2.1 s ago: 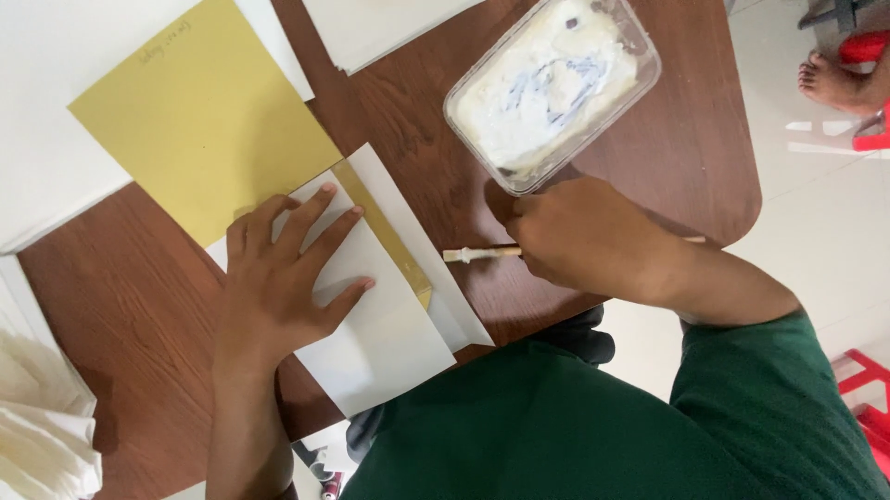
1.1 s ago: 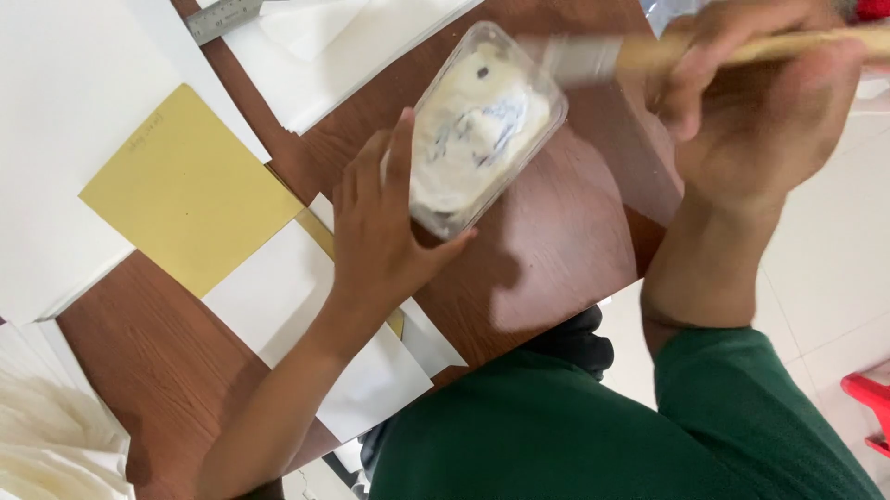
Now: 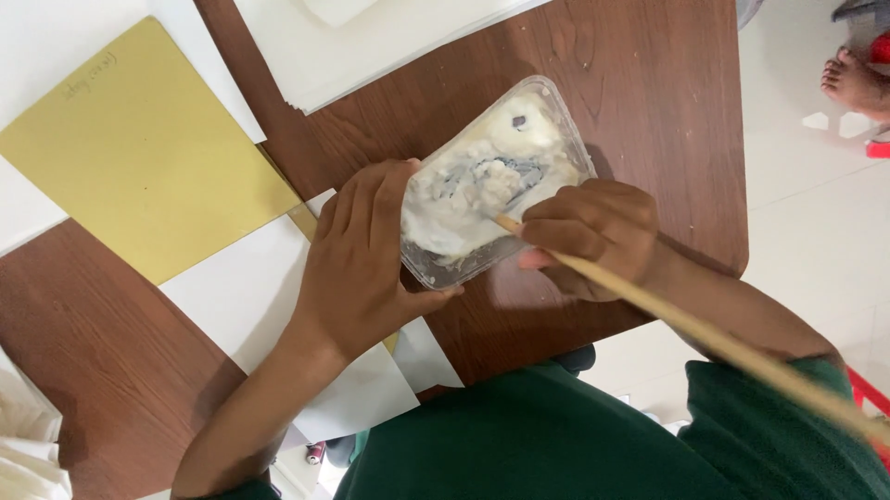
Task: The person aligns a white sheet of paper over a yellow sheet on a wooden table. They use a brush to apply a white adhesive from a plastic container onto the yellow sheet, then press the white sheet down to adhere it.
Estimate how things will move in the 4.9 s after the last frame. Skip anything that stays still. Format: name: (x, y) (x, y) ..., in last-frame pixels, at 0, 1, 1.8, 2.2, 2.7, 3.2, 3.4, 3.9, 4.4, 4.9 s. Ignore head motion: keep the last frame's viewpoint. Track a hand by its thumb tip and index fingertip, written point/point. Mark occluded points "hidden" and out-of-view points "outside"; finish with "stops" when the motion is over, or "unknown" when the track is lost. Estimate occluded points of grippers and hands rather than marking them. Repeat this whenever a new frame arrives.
long wooden glue brush: (681, 322) (684, 315) (756, 131) (758, 39) (412, 284) (430, 366) (377, 257) (429, 327) (426, 389) (380, 236)
clear plastic glue container: (494, 183) (495, 186) (512, 181) stops
left hand: (465, 282)/(415, 170) (462, 295)/(419, 167) (444, 327)/(379, 181) (328, 352)/(279, 291) (352, 364)/(263, 265) stops
right hand: (526, 254)/(535, 236) (529, 256)/(531, 234) (808, 159)/(757, 109) (823, 90)/(815, 69) (354, 289)/(370, 273) (340, 363)/(397, 340) (334, 322)/(351, 315) (326, 315)/(336, 288) (326, 358)/(338, 336) (311, 307)/(342, 292)

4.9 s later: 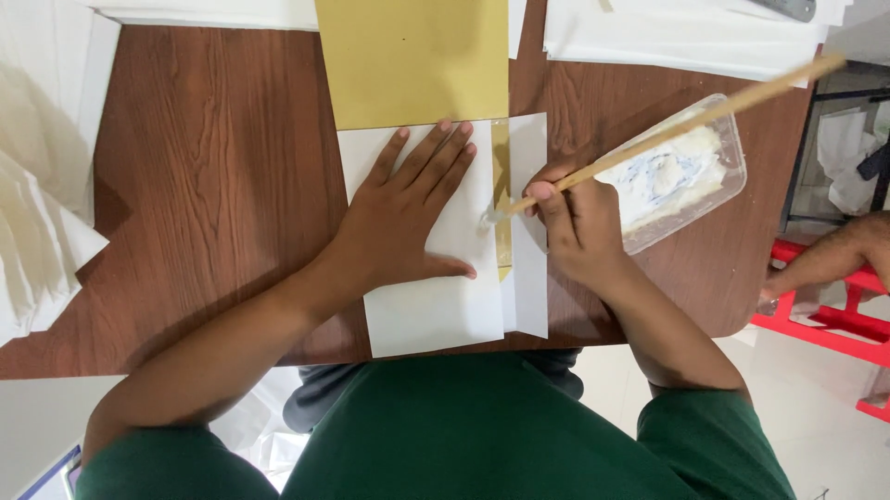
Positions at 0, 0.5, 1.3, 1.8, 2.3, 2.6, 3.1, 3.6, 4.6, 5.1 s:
long wooden glue brush: (654, 140) (653, 217) (648, 116) (650, 177) (586, 262) (639, 222) (624, 238) (657, 251) (656, 246) (654, 243)
left hand: (478, 277)/(473, 144) (481, 278)/(473, 144) (480, 278)/(472, 141) (486, 278)/(470, 137) (486, 277)/(469, 138) (485, 276)/(471, 138) (484, 276)/(468, 137) (485, 239)/(471, 137) (487, 257)/(477, 117) (486, 267)/(475, 118)
right hand: (538, 185)/(532, 196) (536, 188)/(536, 172) (559, 163)/(540, 184) (539, 146)/(533, 143) (517, 198)/(518, 189) (547, 175)/(544, 162) (532, 175)/(525, 177) (564, 182)/(549, 181) (551, 190)/(535, 190) (557, 222)/(542, 224)

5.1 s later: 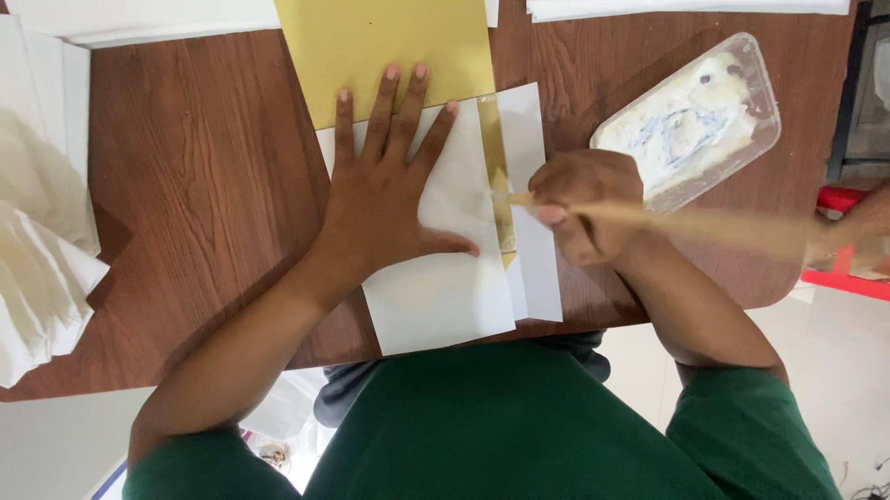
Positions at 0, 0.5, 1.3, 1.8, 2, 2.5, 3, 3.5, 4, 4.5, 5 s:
long wooden glue brush: (661, 221) (666, 224) (639, 157) (863, 118) outside (874, 214) outside outside outside outside (872, 60)
left hand: (485, 258)/(456, 100) (490, 259)/(457, 98) (487, 260)/(457, 99) (488, 260)/(458, 108) (485, 245)/(466, 102) (673, 248)/(661, 92) (666, 242)/(660, 85) (658, 241)/(655, 89) (648, 244)/(650, 87) (648, 244)/(649, 92) (682, 260)/(706, 55)
right hand: (550, 207)/(535, 210) (553, 224)/(546, 221) (518, 215)/(509, 221) outside outside/(868, 105) (768, 138)/(751, 146) (805, 128)/(787, 134) (783, 123)/(767, 129) (790, 142)/(766, 145) (737, 137)/(719, 147) (866, 54)/(794, 85)

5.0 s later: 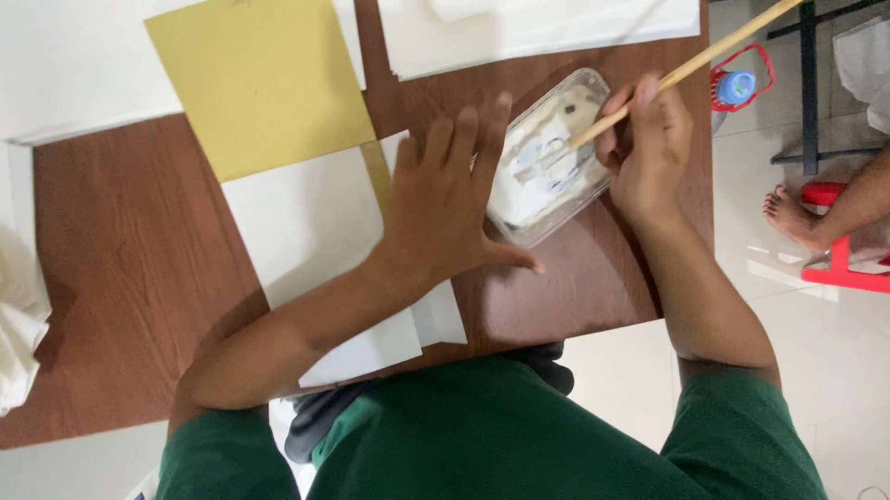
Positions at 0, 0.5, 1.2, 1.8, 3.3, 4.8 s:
long wooden glue brush: (661, 85) (638, 131) (481, 382) (501, 273) (438, 218) (493, 307)
left hand: (551, 277)/(501, 99) (351, 286)/(337, 229) (367, 316)/(347, 234) (368, 316)/(346, 232) (371, 314)/(355, 238) (372, 314)/(354, 238)
right hand: (647, 82)/(615, 111) (653, 112)/(647, 121) (386, 329)/(399, 308) (386, 281)/(416, 278) (381, 302)/(393, 304) (391, 323)/(400, 316)

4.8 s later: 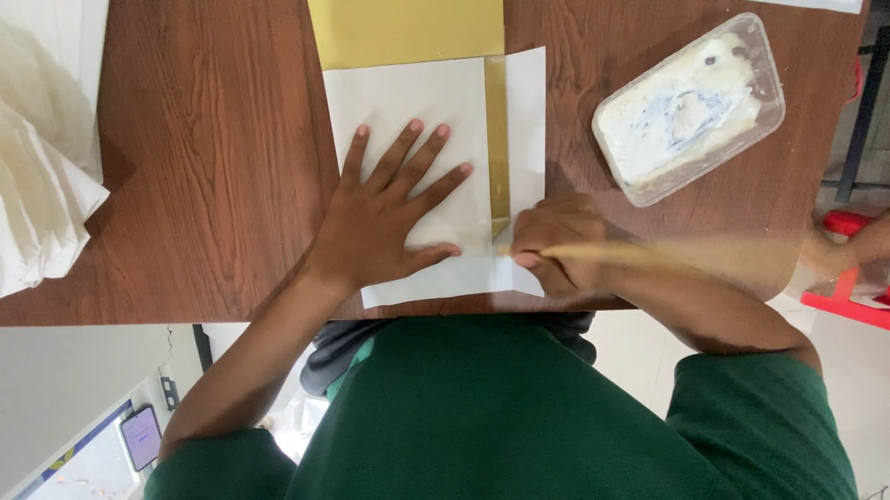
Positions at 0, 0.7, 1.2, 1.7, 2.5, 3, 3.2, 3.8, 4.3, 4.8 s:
long wooden glue brush: (640, 256) (612, 148) (552, 329) (556, 276) (543, 248) (526, 209) (614, 206) outside (862, 190) (883, 148)
clear plastic glue container: (688, 110) (688, 110) (688, 110) (688, 110) (688, 110) (688, 110) (688, 110) (688, 110) (707, 100) (705, 99)
left hand: (465, 249)/(470, 163) (467, 250)/(471, 164) (468, 246)/(470, 163) (466, 244)/(471, 164) (471, 237)/(471, 154) (473, 238)/(476, 154) (463, 235)/(474, 156) (650, 202)/(639, 74) (660, 225)/(643, 62) (653, 219)/(634, 63)
right hand: (519, 256)/(514, 253) (513, 203)/(509, 214) (481, 306)/(494, 299) (492, 284)/(499, 278) (492, 287)/(510, 290) (492, 270)/(492, 271) (553, 256)/(547, 254) (777, 101)/(758, 149) (726, 135)/(709, 145) (728, 117)/(714, 122)

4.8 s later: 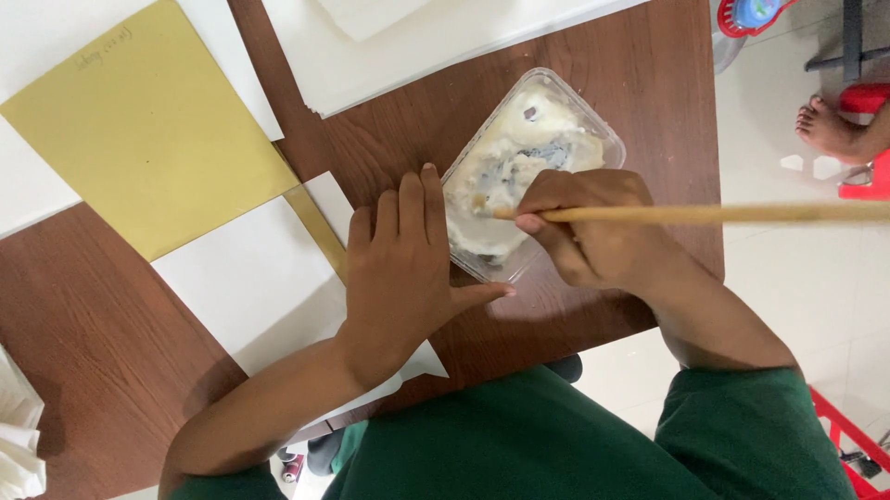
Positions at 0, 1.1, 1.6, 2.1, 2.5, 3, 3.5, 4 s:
long wooden glue brush: (688, 214) (693, 269) (685, 148) (677, 184) (530, 470) outside outside (500, 367)
clear plastic glue container: (528, 164) (530, 168) (527, 173) (524, 188) stops
left hand: (520, 296)/(427, 169) (521, 292)/(428, 162) (520, 293)/(429, 167) (339, 286)/(258, 244) (350, 355)/(296, 304) (346, 362)/(290, 301) stops
right hand: (522, 215)/(522, 211) (538, 250)/(549, 263) (556, 208)/(553, 213) (716, 171)/(684, 175) (427, 429)/(444, 399) (409, 469)/(430, 437) (404, 471)/(422, 442) (406, 389)/(420, 387)

